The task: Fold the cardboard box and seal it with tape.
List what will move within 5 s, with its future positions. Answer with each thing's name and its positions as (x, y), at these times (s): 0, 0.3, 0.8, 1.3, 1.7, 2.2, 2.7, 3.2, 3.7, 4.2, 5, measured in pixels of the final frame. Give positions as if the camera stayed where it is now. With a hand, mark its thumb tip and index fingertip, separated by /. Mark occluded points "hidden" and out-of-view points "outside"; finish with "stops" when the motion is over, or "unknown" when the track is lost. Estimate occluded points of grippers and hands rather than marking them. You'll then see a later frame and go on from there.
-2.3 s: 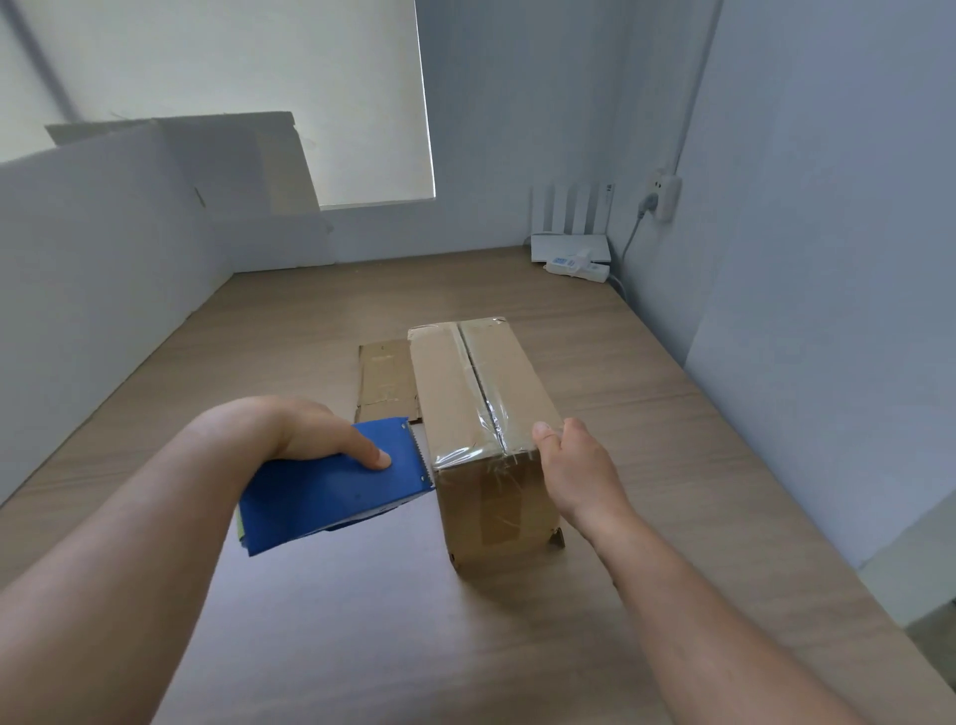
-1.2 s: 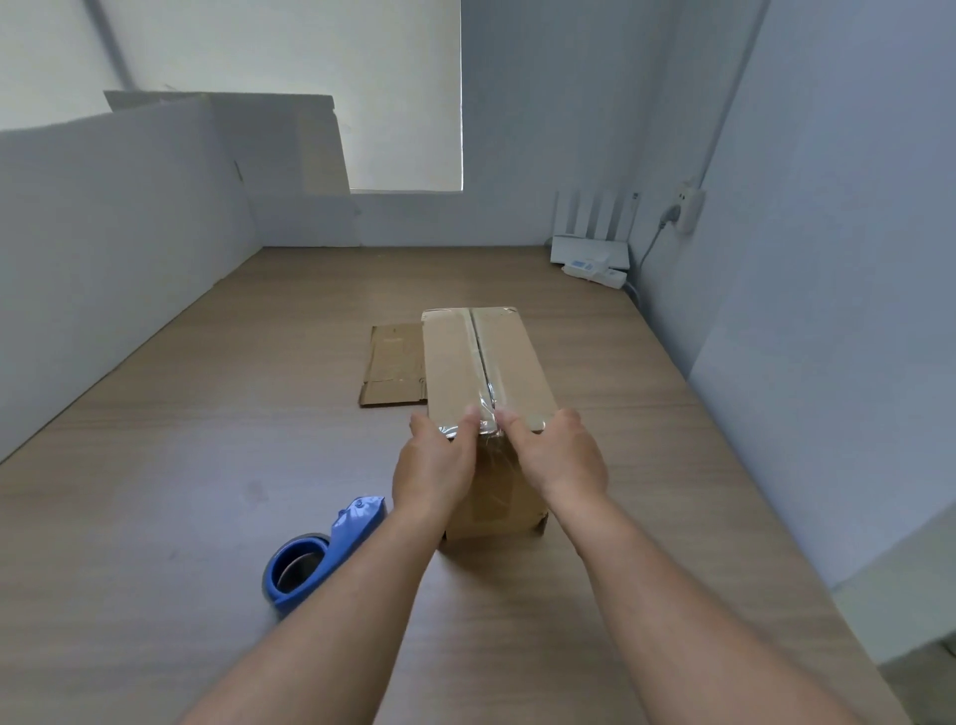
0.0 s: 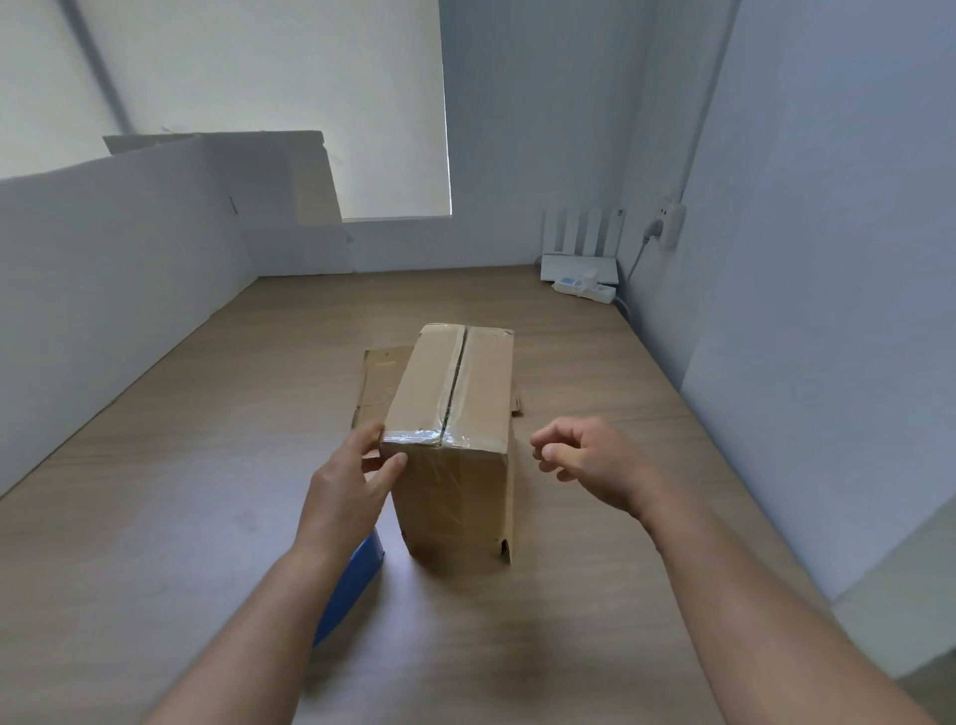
plain brown cardboard box: (454, 439) (461, 440) (457, 436) (454, 429) (458, 427) (467, 467) (491, 379) (476, 452) (474, 473) (490, 526) outside
left hand: (397, 450)/(379, 413) (393, 450)/(398, 438) (382, 451)/(397, 457) (413, 433)/(387, 451) (387, 449)/(386, 468) (402, 380)/(415, 399) (396, 342)/(425, 373) (417, 410)/(438, 445) (407, 487)/(423, 506) (379, 571)/(425, 592) unknown
right hand: (545, 449)/(528, 444) (511, 459)/(528, 464) (512, 448)/(537, 461) (489, 431)/(518, 438) (523, 410)/(550, 458) (519, 374)/(523, 428) (543, 436)/(529, 374) (539, 413)/(519, 458) (543, 477)/(555, 505) (608, 506)/(630, 554) outside

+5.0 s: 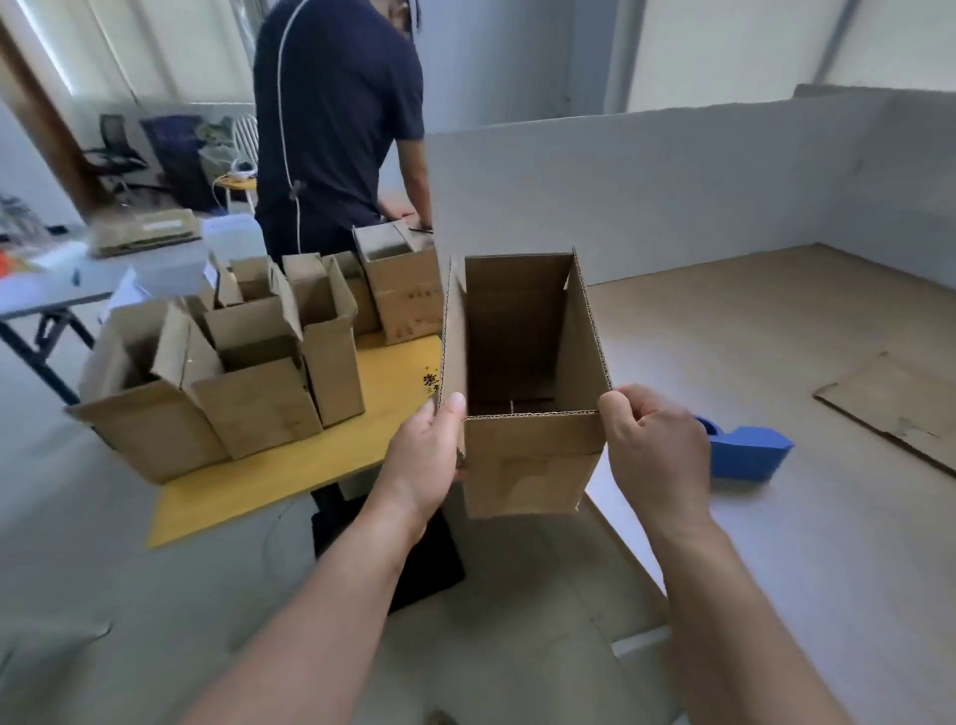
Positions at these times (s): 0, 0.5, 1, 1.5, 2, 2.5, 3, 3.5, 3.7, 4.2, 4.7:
plain brown cardboard box: (523, 392) (434, 345) (410, 340) (392, 331) (393, 332) (393, 338) (393, 338) hidden hidden hidden hidden
cardboard box with white label: (899, 407) (899, 407) (899, 407) (899, 407) (899, 407) (899, 407) (899, 407) (899, 407) (899, 407) outside outside
left hand: (450, 385)/(476, 397) (384, 326)/(395, 335) (374, 311)/(365, 333) (354, 293)/(341, 297) (347, 280)/(341, 292) (465, 286)/(454, 271) (678, 357)/(666, 331) (851, 394)/(843, 363) (861, 404)/(850, 371) (869, 439)/(846, 398) (894, 403)/(881, 414)
right hand: (619, 398)/(607, 427) (487, 324)/(497, 341) (457, 304)/(470, 317) (425, 284)/(428, 304) (422, 284)/(432, 306) (527, 296)/(530, 293) (788, 381)/(788, 369) outside outside outside outside

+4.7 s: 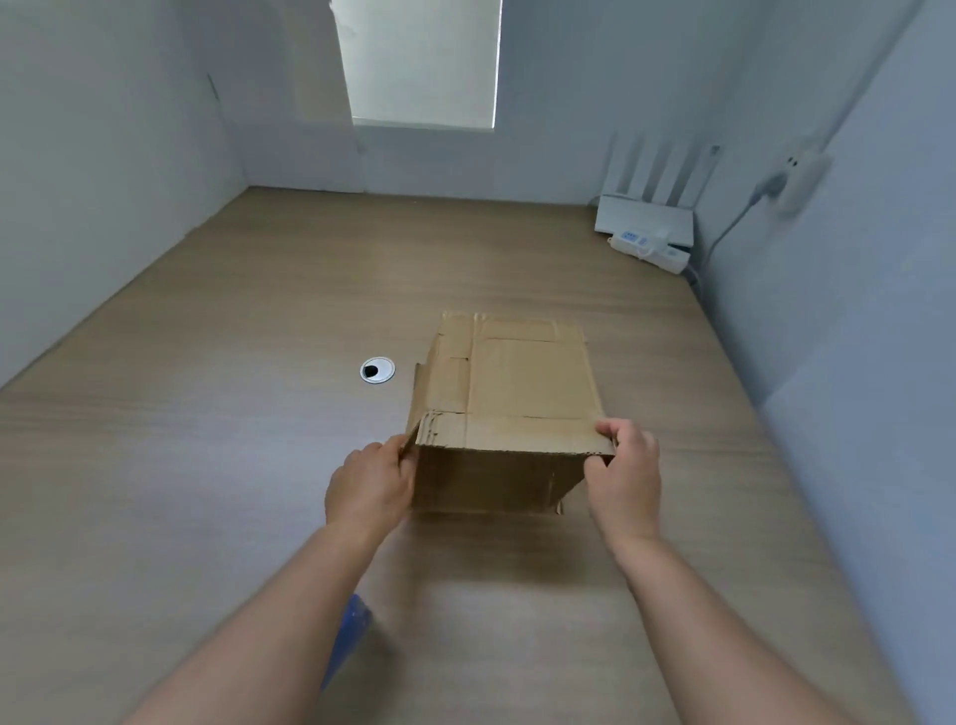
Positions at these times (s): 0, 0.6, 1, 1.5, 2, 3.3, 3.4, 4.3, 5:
blue tape dispenser: (347, 634) (347, 634) (347, 634) (347, 634) (347, 634) (347, 634) (347, 634) (347, 634) (250, 636)
cardboard box with white label: (505, 411) (531, 554) (519, 559) (508, 549) (503, 564) (520, 590) (517, 610) (488, 640) (473, 639)
left hand: (407, 437)/(407, 440) (382, 481)/(372, 492) (411, 454)/(412, 493) (447, 569)/(344, 446) (436, 536)/(409, 485) (460, 529)/(445, 497) (452, 548)/(438, 512) (484, 580)/(452, 493) (285, 646)/(244, 677)
right hand: (600, 459)/(597, 425) (613, 445)/(626, 472) (642, 572)/(633, 511) (598, 534)/(658, 388) (599, 524)/(595, 493) (604, 544)/(611, 502) (603, 566)/(608, 524) (573, 584)/(579, 519) (576, 579)/(577, 519)

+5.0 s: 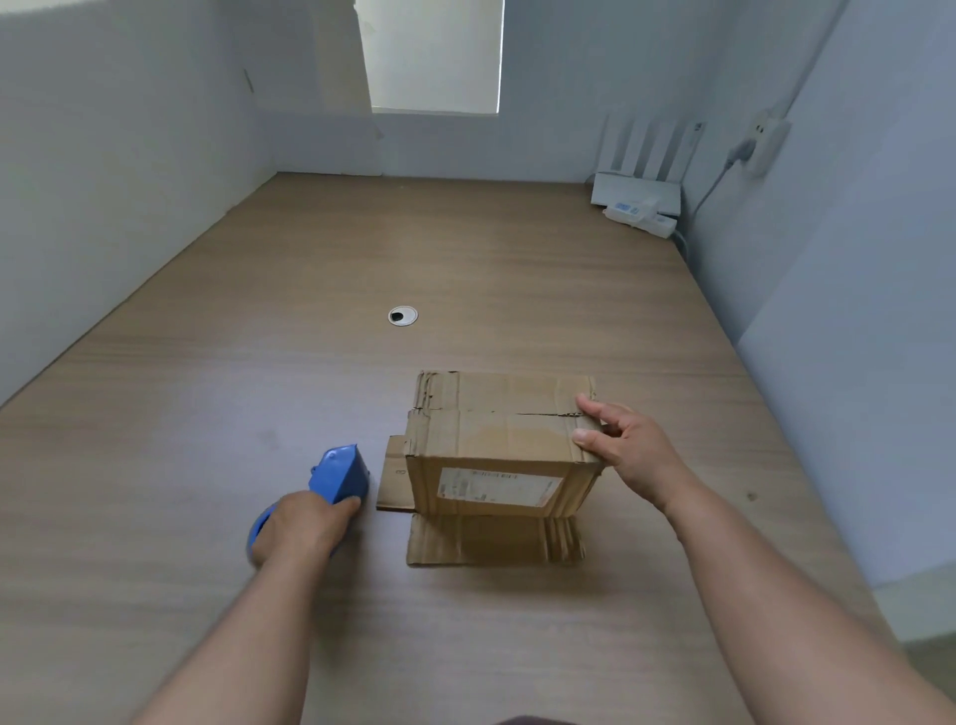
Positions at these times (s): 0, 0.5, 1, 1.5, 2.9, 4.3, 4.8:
blue tape dispenser: (317, 496) (427, 352) (506, 411) (517, 398) (510, 412) (273, 358) (303, 398)
cardboard box with white label: (496, 466) (504, 465) (514, 475) (514, 475) (514, 475) (474, 447) (471, 447)
left hand: (347, 497)/(316, 519) (422, 372)/(399, 375) (487, 430)/(468, 407) (498, 425)/(484, 411) (532, 424)/(483, 412) (303, 360)/(284, 369) (353, 400)/(313, 403)
right hand: (573, 434)/(574, 396) (572, 433)/(573, 396) (584, 404)/(595, 358) (565, 398)/(559, 403) (612, 415)/(619, 430) (583, 399)/(592, 429) (579, 399)/(586, 431)

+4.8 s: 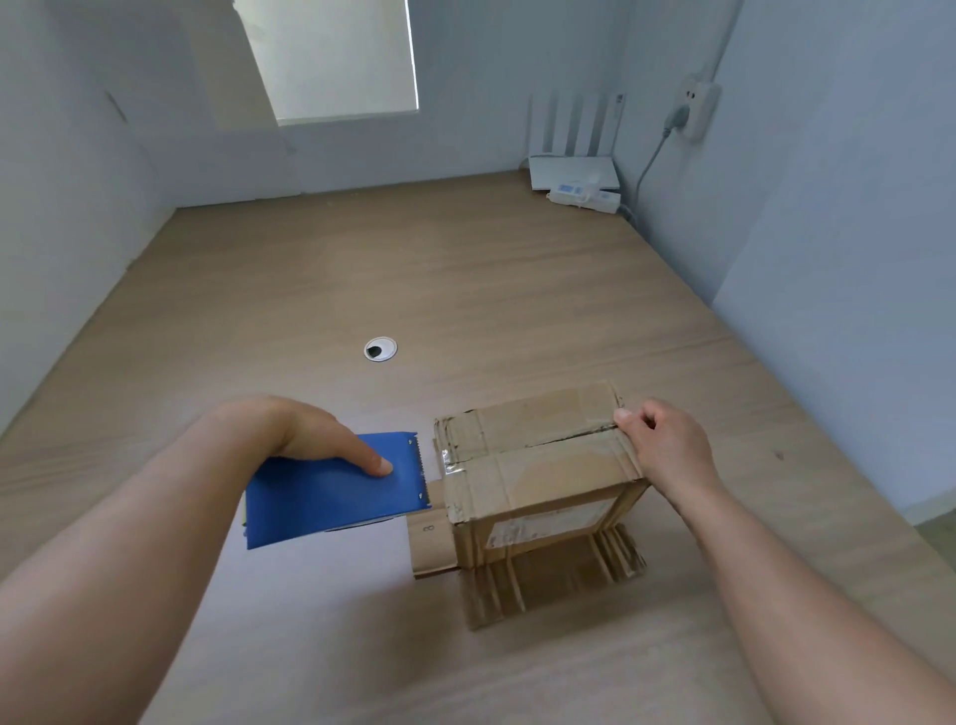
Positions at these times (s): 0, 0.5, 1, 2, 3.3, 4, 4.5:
blue tape dispenser: (335, 490) (350, 527) (325, 544) stops
cardboard box with white label: (538, 493) (542, 499) (553, 501) (550, 497) (548, 468) (553, 483) (551, 477)
left hand: (391, 474)/(339, 487) (360, 512)/(332, 523) (444, 438)/(410, 438) (445, 443)/(438, 461) (579, 487)/(506, 411) (556, 510)/(516, 418) (549, 500)/(494, 422)
right hand: (622, 408)/(637, 440) (620, 407)/(635, 439) (621, 408)/(638, 440) (608, 400)/(621, 438) (523, 427)/(579, 364) (557, 502)/(544, 437) (565, 499)/(567, 407)

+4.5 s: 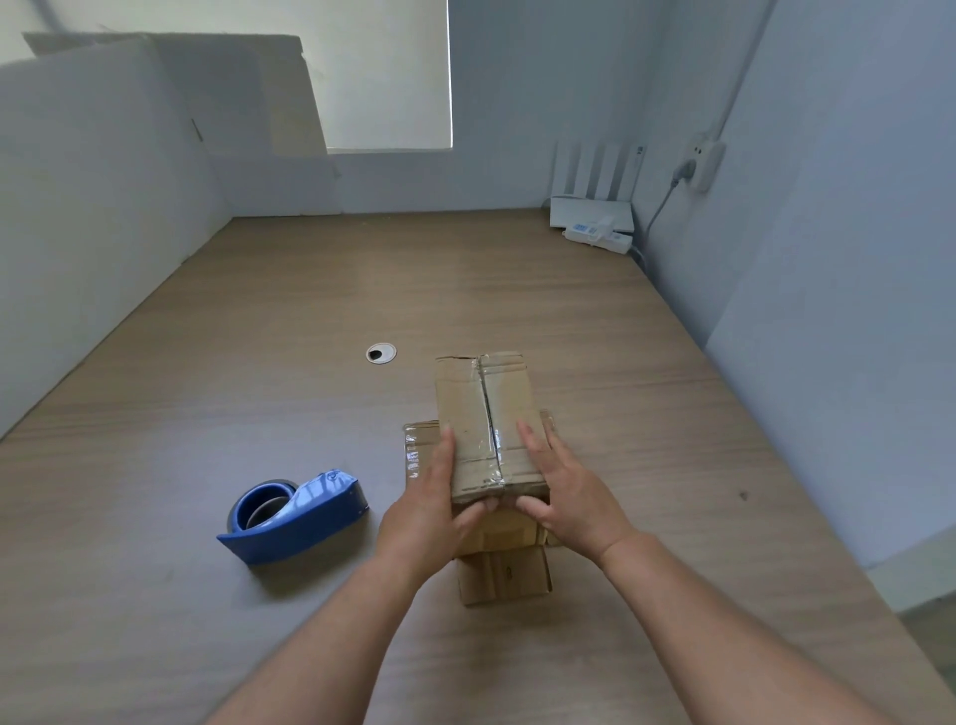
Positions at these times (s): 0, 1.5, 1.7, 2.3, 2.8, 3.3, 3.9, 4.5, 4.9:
blue tape dispenser: (294, 517) (419, 455) (428, 472) (414, 481) (285, 506) (319, 500) (363, 512) (306, 506) (363, 521)
cardboard box with white label: (491, 472) (489, 485) (489, 485) (489, 485) (489, 485) (489, 485) (489, 485) (474, 469) (472, 470)
left hand: (490, 495)/(450, 417) (420, 484)/(421, 450) (420, 502)/(433, 463) (407, 503)/(413, 472) (300, 515)/(302, 498) (356, 491)/(330, 495) (409, 493)/(367, 505) (349, 490)/(319, 509) (412, 486)/(357, 492)
right hand: (508, 498)/(519, 413) (470, 411)/(469, 381) (493, 421)/(489, 414) (485, 421)/(491, 433) (563, 443)/(566, 470) (569, 454)/(572, 482) (571, 522)/(576, 532) (537, 456)/(545, 473) (536, 456)/(546, 476)

